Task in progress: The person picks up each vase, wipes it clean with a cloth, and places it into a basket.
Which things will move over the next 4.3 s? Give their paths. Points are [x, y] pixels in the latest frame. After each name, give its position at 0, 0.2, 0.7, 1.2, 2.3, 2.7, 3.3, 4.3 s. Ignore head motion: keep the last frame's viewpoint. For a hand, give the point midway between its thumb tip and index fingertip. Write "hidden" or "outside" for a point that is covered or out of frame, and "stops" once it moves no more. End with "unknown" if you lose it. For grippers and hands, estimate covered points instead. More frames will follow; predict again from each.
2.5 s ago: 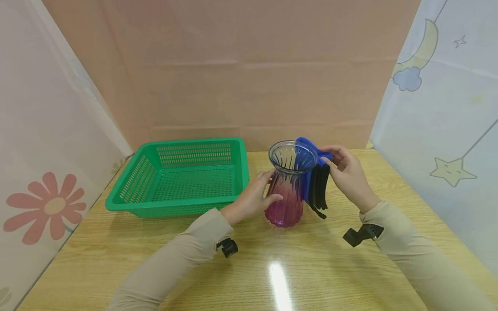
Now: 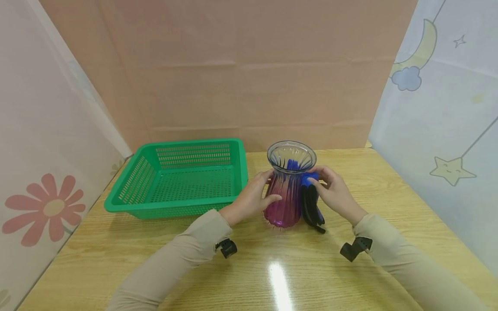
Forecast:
blue and black cloth: [309, 194] [309, 191] [311, 184] [313, 181] [309, 192] [309, 195] [308, 197] [310, 185]
right hand: [313, 176] [314, 172] [320, 164] [321, 163] [314, 175] [313, 178] [312, 180] [318, 165]

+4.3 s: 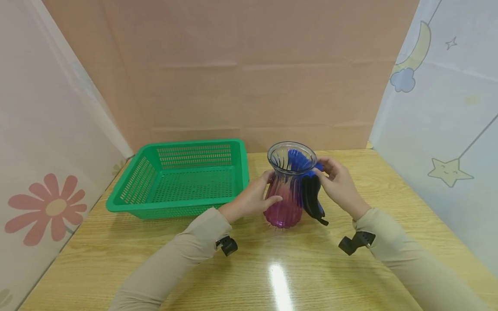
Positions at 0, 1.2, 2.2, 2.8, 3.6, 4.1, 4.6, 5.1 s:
blue and black cloth: [310, 186] [309, 187] [308, 197] [309, 195] [311, 182] [314, 178] [309, 186] [307, 192]
right hand: [318, 166] [315, 168] [311, 182] [313, 177] [320, 162] [321, 159] [315, 167] [312, 174]

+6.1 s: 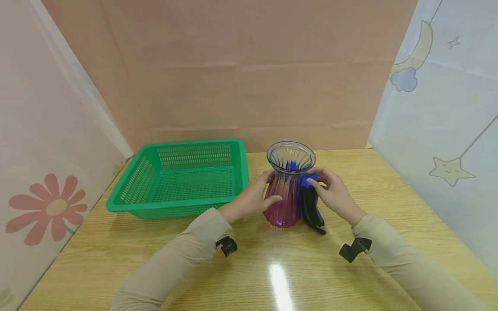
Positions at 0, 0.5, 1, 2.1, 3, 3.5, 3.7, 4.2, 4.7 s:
blue and black cloth: [308, 194] [309, 186] [311, 184] [314, 178] [325, 175] [330, 177] [331, 178] [336, 183] [337, 189]
right hand: [313, 178] [315, 168] [318, 162] [323, 159] [333, 159] [336, 161] [336, 163] [337, 169] [334, 179]

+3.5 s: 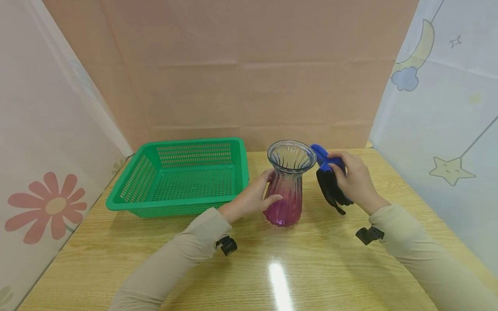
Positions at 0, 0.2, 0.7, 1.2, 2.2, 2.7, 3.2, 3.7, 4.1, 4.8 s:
blue and black cloth: [331, 177] [331, 178] [337, 183] [337, 188] [340, 191] stops
right hand: [336, 161] [337, 162] [338, 168] [335, 179] [322, 197] [322, 198] [324, 191] [334, 194] stops

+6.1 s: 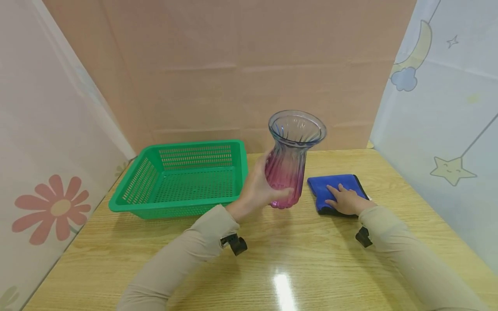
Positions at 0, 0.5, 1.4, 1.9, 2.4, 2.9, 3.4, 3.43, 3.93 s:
pink and blue glass vase: [289, 161] [286, 152] [284, 144] [283, 141] [281, 140] [279, 140] [277, 139] [276, 139] hidden
left hand: [288, 168] [285, 159] [282, 153] [278, 150] [276, 148] [274, 146] stops

